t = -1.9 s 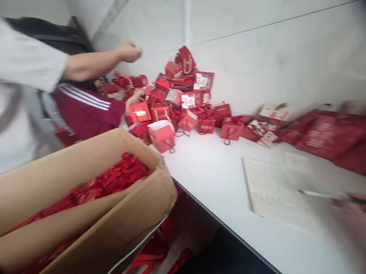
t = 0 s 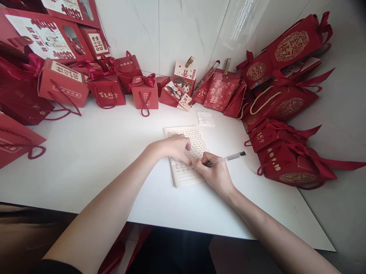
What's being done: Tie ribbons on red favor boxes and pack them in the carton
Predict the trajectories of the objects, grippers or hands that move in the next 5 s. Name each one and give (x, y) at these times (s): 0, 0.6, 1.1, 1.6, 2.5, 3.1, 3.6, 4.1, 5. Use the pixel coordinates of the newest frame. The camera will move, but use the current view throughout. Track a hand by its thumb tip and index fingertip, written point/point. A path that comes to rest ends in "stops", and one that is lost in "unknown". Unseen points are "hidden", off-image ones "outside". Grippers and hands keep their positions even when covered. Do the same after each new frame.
red hexagonal favor box with gold emblem and ribbon: (292, 167) (292, 167) (292, 167) (292, 167) (292, 167) (306, 171) (204, 199) (175, 218) (180, 236)
clear pen with black grip: (224, 159) (230, 156) (226, 155) (228, 159) (235, 169) (228, 145) (240, 168) (281, 229) (281, 229)
left hand: (191, 165)/(189, 150) (190, 165)/(188, 151) (188, 141)/(187, 142) (179, 129)/(181, 128) (245, 151)/(252, 135) (296, 179)/(297, 140) (198, 214)/(205, 143) (137, 207)/(151, 174) (167, 219)/(180, 215)
right hand: (199, 160)/(208, 168) (203, 155)/(211, 164) (215, 138)/(214, 145) (227, 148)/(213, 131) (218, 142)/(215, 135) (210, 143)/(211, 137) (218, 141)/(218, 138) (199, 178)/(194, 184) (215, 229)/(216, 211)

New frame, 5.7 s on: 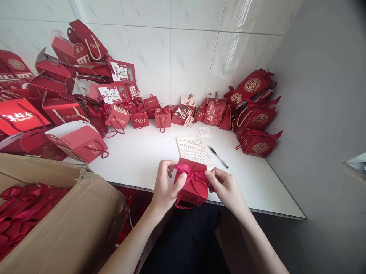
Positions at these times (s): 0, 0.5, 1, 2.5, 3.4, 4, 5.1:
red hexagonal favor box with gold emblem and ribbon: (191, 182) (192, 183) (196, 185) (195, 186) (195, 185) (196, 186) (200, 186)
left hand: (184, 173)/(178, 168) (187, 174)/(192, 166) (188, 177)/(189, 176) (196, 176)/(194, 178) (188, 167)/(179, 175) (184, 170)/(178, 183) (189, 209)/(180, 160)
right hand: (206, 171)/(211, 185) (214, 175)/(214, 182) (198, 215)/(196, 214) (214, 191)/(223, 210) (200, 166)/(208, 176) (209, 175)/(218, 192) (200, 201)/(219, 164)

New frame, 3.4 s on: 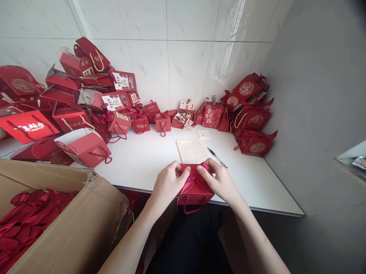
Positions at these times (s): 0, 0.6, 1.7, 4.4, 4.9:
red hexagonal favor box with gold emblem and ribbon: (195, 185) (196, 185) (199, 185) outside hidden
left hand: (188, 168)/(179, 176) (184, 171)/(179, 183) (190, 207)/(180, 162) outside unknown
right hand: (199, 167)/(208, 176) (208, 174)/(217, 191) (200, 200)/(217, 164) unknown

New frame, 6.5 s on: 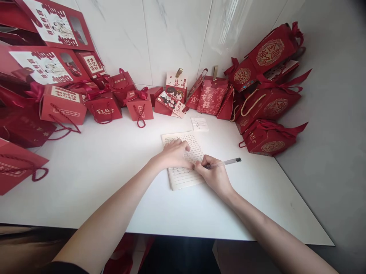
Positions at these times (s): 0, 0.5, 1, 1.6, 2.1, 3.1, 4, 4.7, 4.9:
red hexagonal favor box with gold emblem and ribbon: (269, 140) (269, 140) (263, 136) (229, 153) (218, 163) (203, 148) (204, 150) (205, 155) (205, 155)
clear pen with black grip: (221, 164) (228, 161) (261, 146) (290, 155) (256, 170) (250, 148) (215, 177) (252, 146) (243, 152)
handwritten paper notepad: (184, 160) (184, 160) (184, 160) (184, 160) (175, 163) (170, 180) stops
left hand: (194, 167)/(188, 152) (193, 168)/(188, 152) (187, 155)/(186, 152) (186, 152)/(186, 152) (212, 180)/(214, 149) (188, 138)/(190, 128) (198, 151)/(201, 133) (193, 143)/(201, 133) (188, 130)/(189, 138)
right hand: (198, 163)/(209, 170) (202, 160)/(212, 168) (262, 135)/(269, 134) (279, 134)/(270, 144) (234, 178)/(246, 154) (232, 128)/(232, 139) (211, 151)/(205, 153) (242, 126)/(234, 140) (222, 138)/(230, 150)

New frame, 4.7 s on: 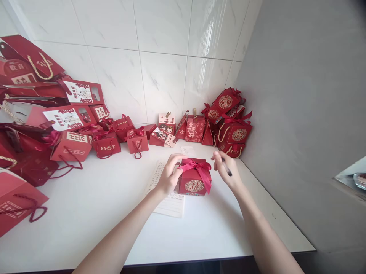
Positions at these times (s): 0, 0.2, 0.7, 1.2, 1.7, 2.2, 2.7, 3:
red hexagonal favor box with gold emblem and ribbon: (194, 177) (194, 178) (194, 179) (191, 180) (187, 180) (190, 178) (190, 176) (189, 167)
clear pen with black grip: (225, 165) (220, 171) (224, 168) (220, 171) (217, 175) (218, 170) (205, 180) (200, 183)
left hand: (182, 167)/(188, 159) (178, 158)/(180, 164) (195, 176)/(189, 184) (183, 154)/(179, 164) (182, 158)/(179, 165) (179, 165)/(177, 171) (182, 162)/(180, 165) (190, 179)/(191, 179)
right hand: (214, 151)/(213, 162) (202, 161)/(212, 170) (201, 157)/(210, 171) (199, 158)/(207, 170) (195, 161)/(204, 171) (197, 160)/(206, 172) (194, 183)/(205, 168) (193, 177)/(204, 169)

